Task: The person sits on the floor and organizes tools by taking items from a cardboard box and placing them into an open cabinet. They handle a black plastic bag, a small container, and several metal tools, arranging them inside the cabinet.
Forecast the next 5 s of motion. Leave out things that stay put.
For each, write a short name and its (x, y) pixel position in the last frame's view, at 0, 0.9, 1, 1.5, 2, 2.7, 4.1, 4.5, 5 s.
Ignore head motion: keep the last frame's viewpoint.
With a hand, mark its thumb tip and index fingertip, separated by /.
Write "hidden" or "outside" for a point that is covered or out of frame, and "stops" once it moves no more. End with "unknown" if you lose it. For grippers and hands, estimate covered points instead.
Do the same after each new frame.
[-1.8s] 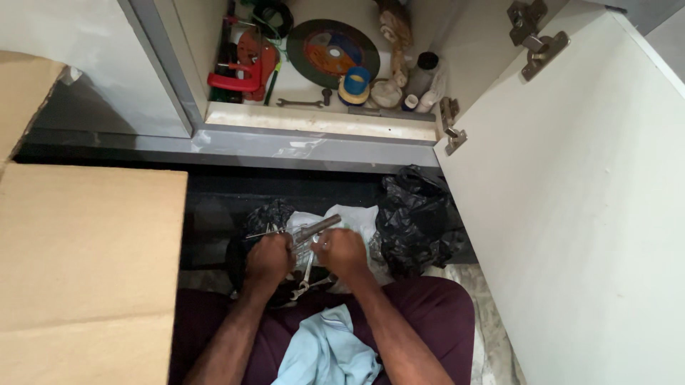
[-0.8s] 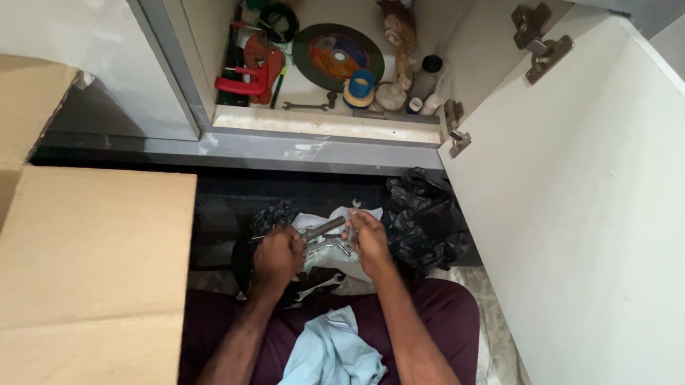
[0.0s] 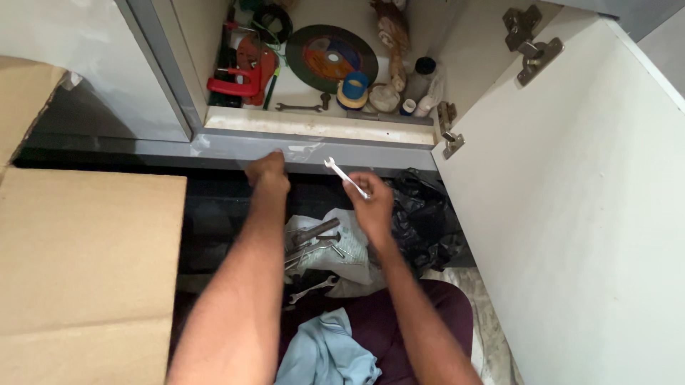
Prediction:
small silver wrench: (347, 179) (296, 101) (293, 100) (293, 103) (290, 106) (292, 105) stops
left hand: (283, 146)/(257, 159) (283, 148)/(282, 162) (282, 148)/(282, 162) (283, 148)/(282, 161) (283, 148)/(282, 159) (282, 148)/(282, 160) (286, 258)/(291, 252) (286, 257)/(288, 252) (291, 253)/(292, 249)
right hand: (346, 183)/(349, 178) (297, 106)/(296, 99) (297, 106)/(294, 100) (302, 103)/(300, 106) (300, 104)/(294, 106) (302, 103)/(292, 97) (323, 254)/(318, 241) (323, 254)/(319, 244) (327, 243)/(326, 240)

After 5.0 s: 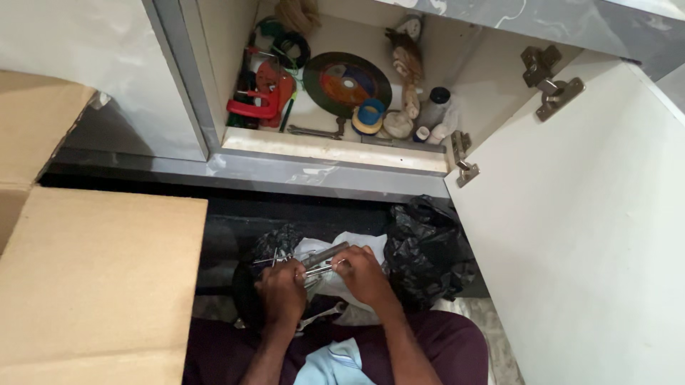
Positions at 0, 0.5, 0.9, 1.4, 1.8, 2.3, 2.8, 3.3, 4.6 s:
slim steel tool: (320, 268) (317, 254) (332, 213) (347, 183) (315, 119) (310, 117) (309, 120) (314, 122) (304, 128)
left hand: (299, 273)/(301, 269) (301, 252)/(298, 252) (305, 199)/(293, 194) (293, 177)/(289, 172) (308, 181)/(286, 166) (294, 171)/(286, 163) stops
right hand: (337, 265)/(336, 262) (335, 256)/(333, 246) (357, 225)/(355, 218) (372, 191)/(373, 184) (342, 131)/(338, 123) (336, 127)/(331, 120) (339, 127)/(334, 123) (345, 130)/(340, 125) (324, 121)/(320, 117)

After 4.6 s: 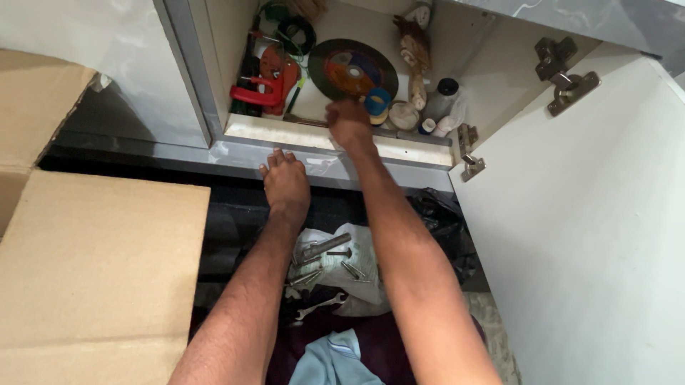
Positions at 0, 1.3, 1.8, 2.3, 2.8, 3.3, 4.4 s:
double open-ended wrench: (321, 306) (321, 306) (321, 306) (321, 306) (317, 309) (317, 305) (330, 246)
left hand: (295, 169)/(288, 156) (297, 260)/(298, 248) (291, 275)/(293, 269) (296, 271)/(297, 270) (299, 254)/(292, 261) (302, 255)/(292, 250) (311, 248)/(312, 247)
right hand: (330, 114)/(326, 110) (332, 257)/(331, 237) (337, 259)/(338, 243) (353, 258)/(348, 249) (328, 308)/(330, 302) (329, 309)/(329, 305) (339, 253)/(335, 245)

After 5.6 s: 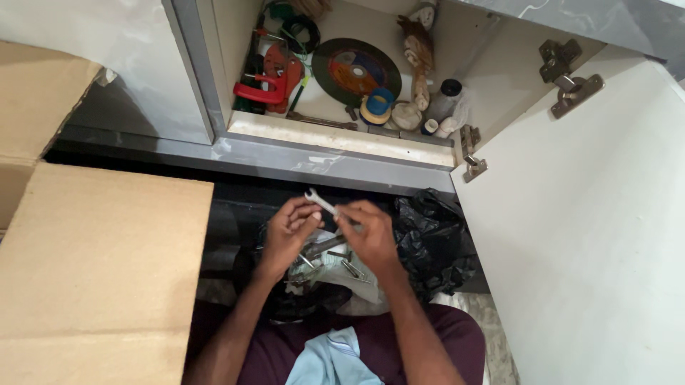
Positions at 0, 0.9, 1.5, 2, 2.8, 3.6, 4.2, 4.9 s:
double open-ended wrench: (326, 205) (326, 119) (316, 117) stops
thick dark metal rod: (327, 244) (327, 244) (327, 244) (327, 244) (327, 244) (319, 241) (317, 247) (331, 217)
left hand: (317, 215)/(316, 201) (323, 222)/(295, 185) (326, 225)/(298, 190) (326, 226)/(298, 193) (312, 223)/(291, 195) (299, 246)/(303, 236) (294, 248)/(294, 244) (298, 237)/(304, 229)
right hand: (337, 217)/(336, 206) (336, 121)/(332, 114) (327, 122)/(325, 115) (329, 120)/(326, 114) (329, 125)/(331, 95) (332, 248)/(329, 230) (334, 247)/(332, 233) (338, 226)/(343, 213)

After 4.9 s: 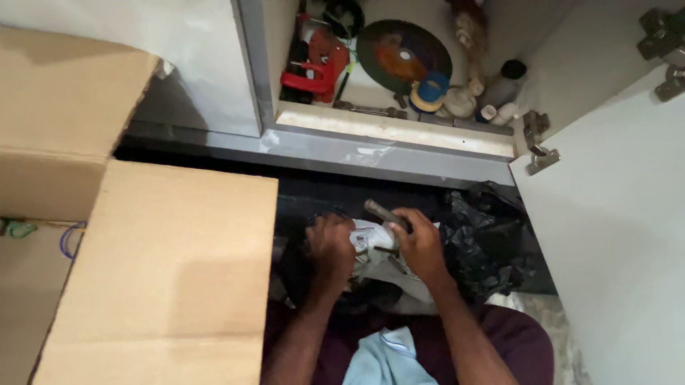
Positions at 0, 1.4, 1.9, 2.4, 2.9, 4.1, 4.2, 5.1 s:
thick dark metal rod: (387, 215) (361, 81) (366, 95) (363, 94) (367, 102) stops
cardboard box: (135, 248) (135, 248) (135, 248) (135, 248) (135, 248) (34, 244) (28, 252) (55, 189)
left hand: (347, 233)/(352, 225) (356, 247)/(354, 239) (362, 245)/(356, 233) (365, 231)/(350, 212) (272, 246)/(245, 236) (175, 266)/(152, 252) (174, 270)/(150, 255) (206, 269)/(164, 245)
right hand: (392, 224)/(397, 210) (369, 88)/(369, 82) (379, 98)/(375, 91) (380, 86)/(380, 78) (225, 272)/(235, 179) outside outside (338, 254)/(336, 245)

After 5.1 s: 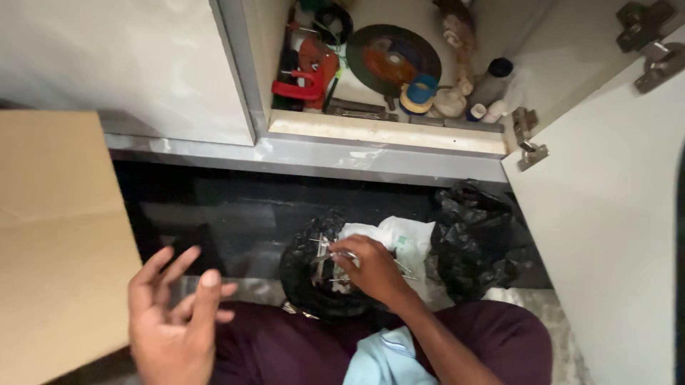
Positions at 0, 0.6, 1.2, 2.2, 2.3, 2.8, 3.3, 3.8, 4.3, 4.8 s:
thin shiny metal pin: hidden (346, 243) (350, 251) (370, 130) (366, 116) (364, 112) (363, 110) (365, 112) (366, 114) (361, 109)
left hand: (204, 281)/(161, 259) (326, 240)/(323, 242) (343, 245)/(341, 228) (353, 200)/(338, 166) (354, 183)/(340, 148) (348, 159)/(345, 110) (344, 144)/(351, 112) (344, 145)/(351, 110) (346, 153)/(349, 106) (338, 252)/(337, 233)
right hand: (334, 259)/(332, 251) (317, 275)/(323, 275) (366, 262)/(363, 262) (391, 132)/(392, 124) (387, 122)/(387, 114) (377, 112)/(379, 106) (376, 111)/(377, 103) (376, 116)/(375, 109) (376, 123)/(388, 104) (356, 237)/(356, 227)

